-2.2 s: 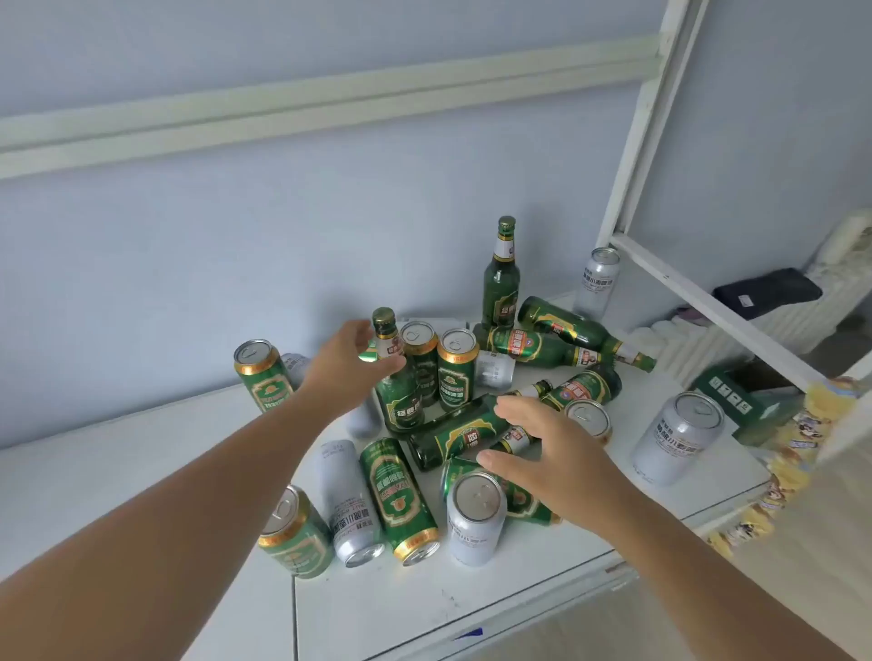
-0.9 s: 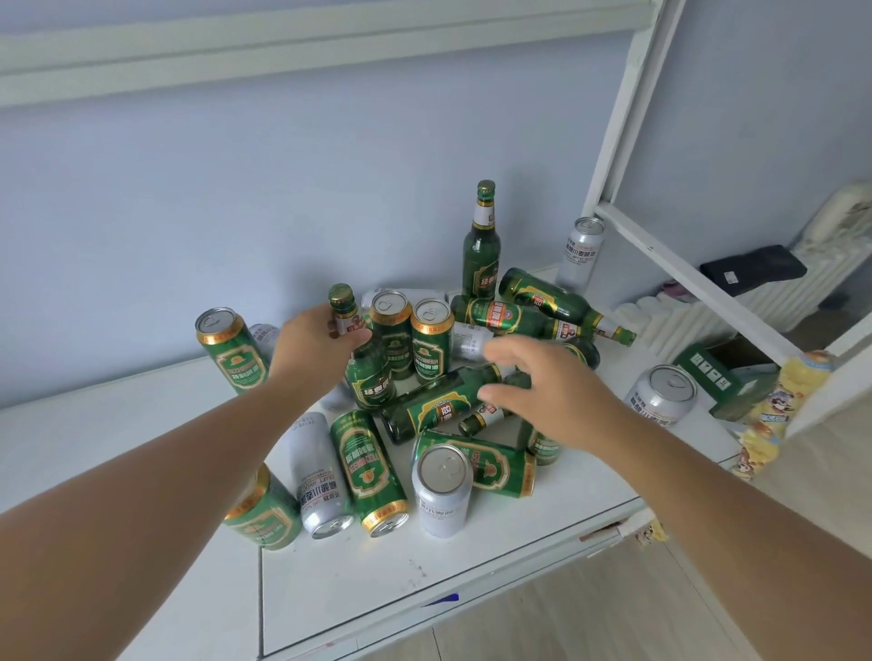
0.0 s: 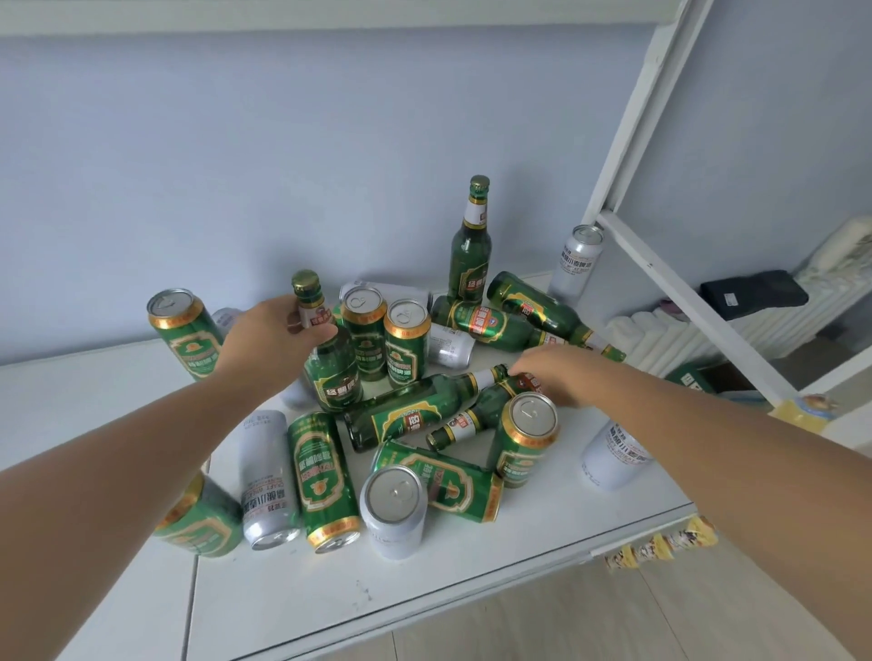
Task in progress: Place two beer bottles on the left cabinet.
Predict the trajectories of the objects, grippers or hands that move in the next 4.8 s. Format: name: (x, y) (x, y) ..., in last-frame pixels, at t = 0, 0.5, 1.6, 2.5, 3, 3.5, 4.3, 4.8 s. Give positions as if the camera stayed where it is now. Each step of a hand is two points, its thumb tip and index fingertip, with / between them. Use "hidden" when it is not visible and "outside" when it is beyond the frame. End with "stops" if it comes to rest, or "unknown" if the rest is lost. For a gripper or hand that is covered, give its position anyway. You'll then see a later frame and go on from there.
green glass beer bottle: (328, 357) (330, 358) (326, 354) (321, 351) (269, 261) (20, 202) outside outside
green glass beer bottle: (488, 409) (487, 408) (500, 410) (503, 389) (520, 294) (393, 137) outside outside
left hand: (329, 322)/(322, 317) (332, 323)/(324, 315) (333, 322)/(324, 316) (331, 313)/(315, 313) (278, 203)/(264, 206) outside outside outside
right hand: (529, 400)/(530, 398) (530, 402)/(509, 386) (557, 412)/(533, 393) (556, 405)/(538, 373) (569, 346)/(559, 291) (391, 258)/(416, 197) outside outside

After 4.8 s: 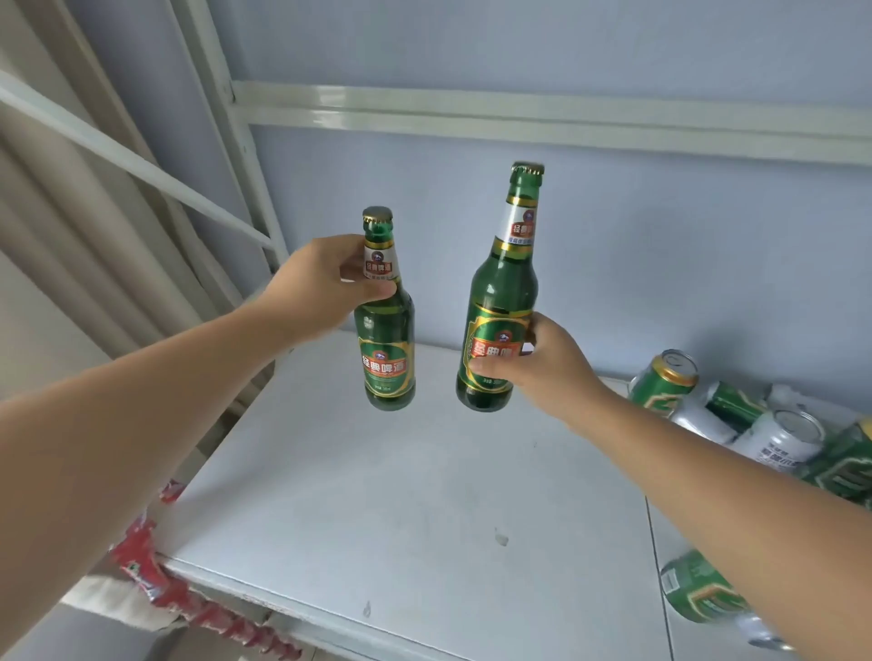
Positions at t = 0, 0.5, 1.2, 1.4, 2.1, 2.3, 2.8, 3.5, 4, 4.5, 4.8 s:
green glass beer bottle: (386, 326) (343, 311) (328, 316) (328, 315) (329, 315) (331, 316) (330, 313) stops
green glass beer bottle: (500, 303) (438, 291) (382, 299) (376, 302) (362, 304) (363, 303) (360, 302) (350, 328) stops
left hand: (390, 285)/(390, 266) (338, 272)/(338, 257) (317, 281)/(317, 271) (316, 278)/(317, 267) (312, 282)/(315, 266) (312, 283)/(316, 266) (313, 282)/(313, 266) (325, 342)/(309, 297) (448, 423)/(444, 365) (608, 484)/(616, 431) (826, 543)/(830, 494)
right hand: (471, 362)/(489, 324) (416, 344)/(437, 313) (363, 337)/(389, 316) (361, 339)/(384, 317) (351, 342)/(373, 319) (351, 341)/(375, 318) (353, 339)/(385, 322) (390, 370)/(423, 333) (486, 455)/(521, 399) (618, 516)/(660, 461) (833, 589)/(871, 516)

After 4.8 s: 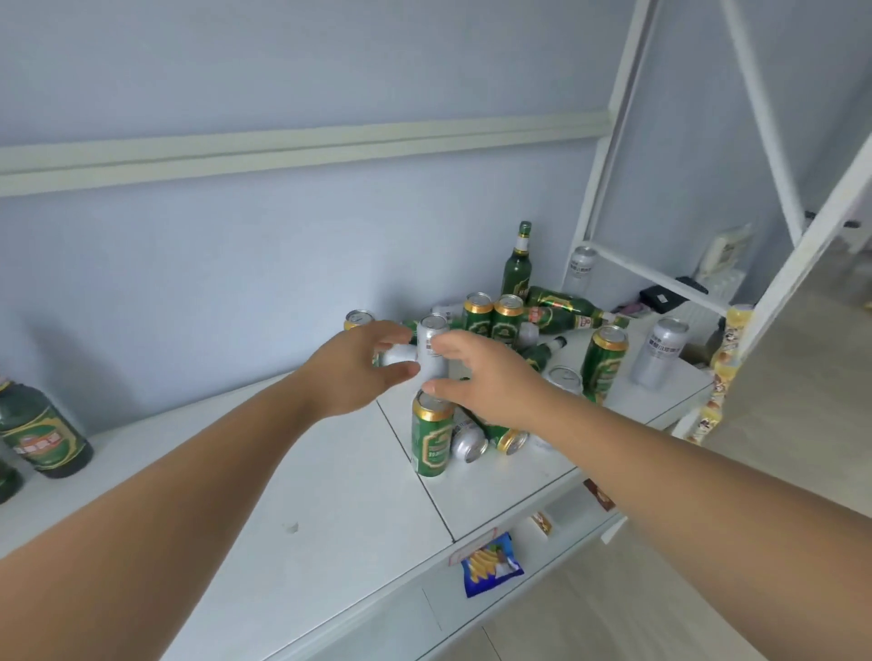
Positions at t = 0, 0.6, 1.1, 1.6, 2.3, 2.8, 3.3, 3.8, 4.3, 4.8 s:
green glass beer bottle: (537, 357) (537, 357) (537, 357) (527, 357) (524, 364) (523, 364) (523, 360) (527, 335) (527, 289) (518, 254)
green glass beer bottle: (552, 319) (552, 319) (552, 319) (552, 319) (541, 318) (539, 319) (541, 310) (552, 285) (563, 283) (564, 286)
left hand: (413, 366)/(411, 341) (535, 316)/(524, 302) (532, 335)/(516, 327) (521, 365)/(497, 349) (525, 376)/(494, 364) (528, 376)/(496, 365) (529, 372)/(500, 363) (536, 350)/(513, 341) (541, 308)/(524, 303) (539, 273)/(519, 274)
right hand: (422, 386)/(431, 341) (575, 304)/(571, 277) (594, 281)/(595, 271) (563, 299)/(572, 304) (572, 327)/(573, 321) (571, 330)/(573, 324) (573, 319)/(582, 313) (571, 274)/(569, 268) (555, 263)/(555, 256) (552, 268)/(556, 266)

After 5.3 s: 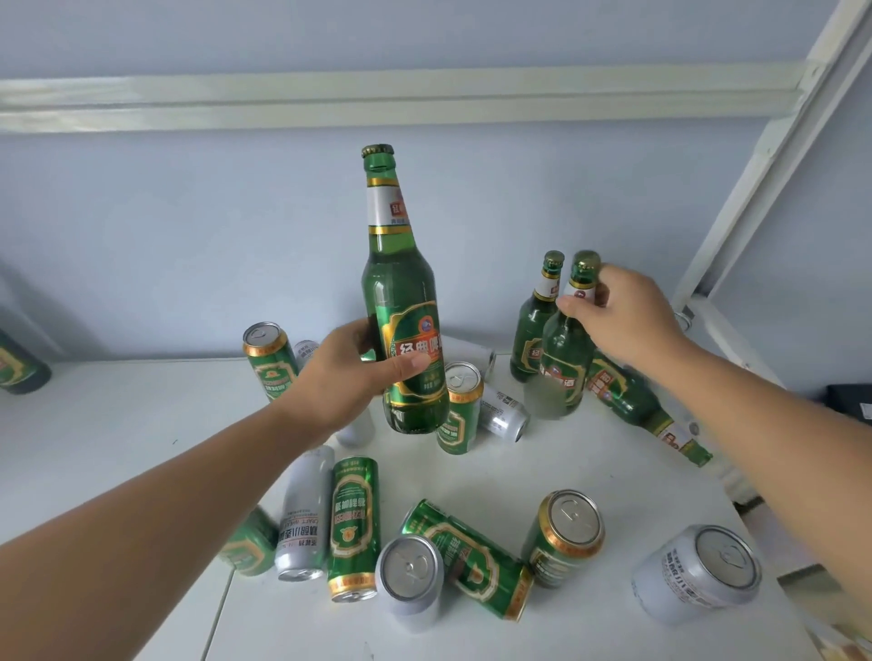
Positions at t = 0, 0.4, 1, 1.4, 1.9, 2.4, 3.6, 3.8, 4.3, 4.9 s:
green glass beer bottle: (402, 307) (267, 241) outside outside outside outside outside outside outside outside
green glass beer bottle: (564, 349) (502, 247) outside outside outside outside outside outside outside outside
left hand: (430, 356)/(419, 338) (300, 311)/(302, 287) outside outside outside outside outside outside outside outside
right hand: (558, 298)/(572, 298) (489, 171)/(508, 175) outside outside outside outside outside outside outside outside

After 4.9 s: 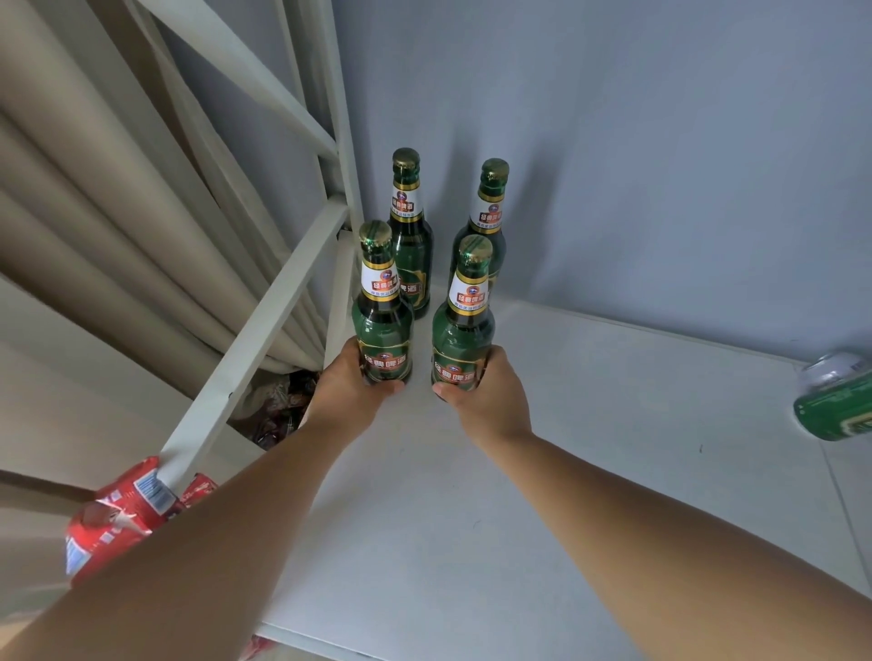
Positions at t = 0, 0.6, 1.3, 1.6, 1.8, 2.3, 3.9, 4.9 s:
green glass beer bottle: (463, 327) (462, 328) (513, 363) stops
left hand: (400, 381)/(378, 341) (399, 388)/(372, 344) (430, 451)/(394, 409) (633, 522)/(587, 456) outside/(844, 493) outside outside outside
right hand: (435, 385)/(467, 353) (441, 391)/(468, 356) (538, 460)/(562, 387) (775, 566)/(771, 443) outside outside outside unknown

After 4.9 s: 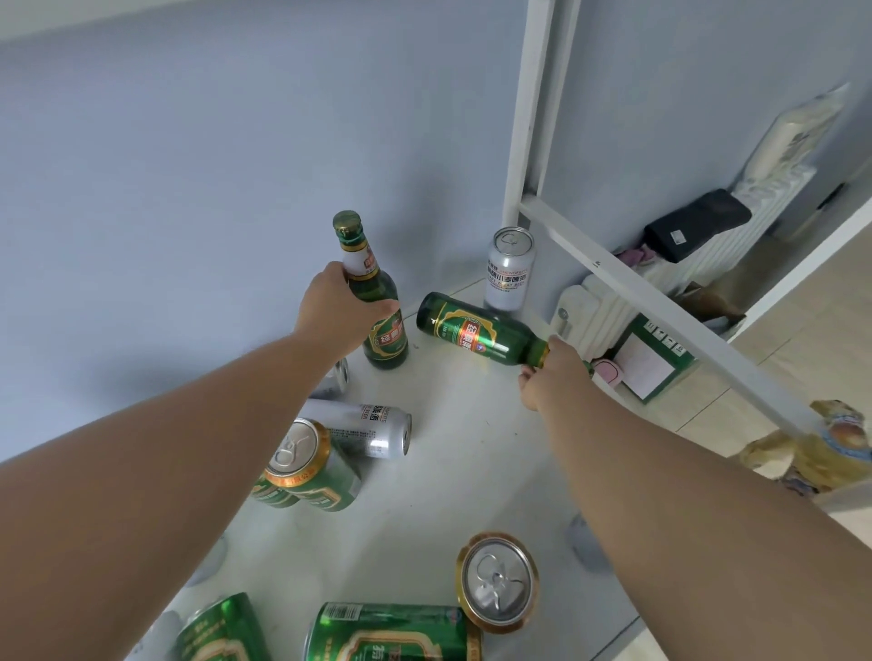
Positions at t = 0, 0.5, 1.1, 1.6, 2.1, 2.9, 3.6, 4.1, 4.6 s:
green glass beer bottle: (375, 300) (369, 308) (326, 289) (127, 330) hidden hidden hidden hidden hidden
green glass beer bottle: (486, 329) (487, 330) (490, 316) (472, 251) (83, 315) hidden hidden outside outside
left hand: (393, 299)/(362, 278) (394, 312)/(366, 295) (351, 304)/(318, 259) (151, 374)/(131, 272) unknown

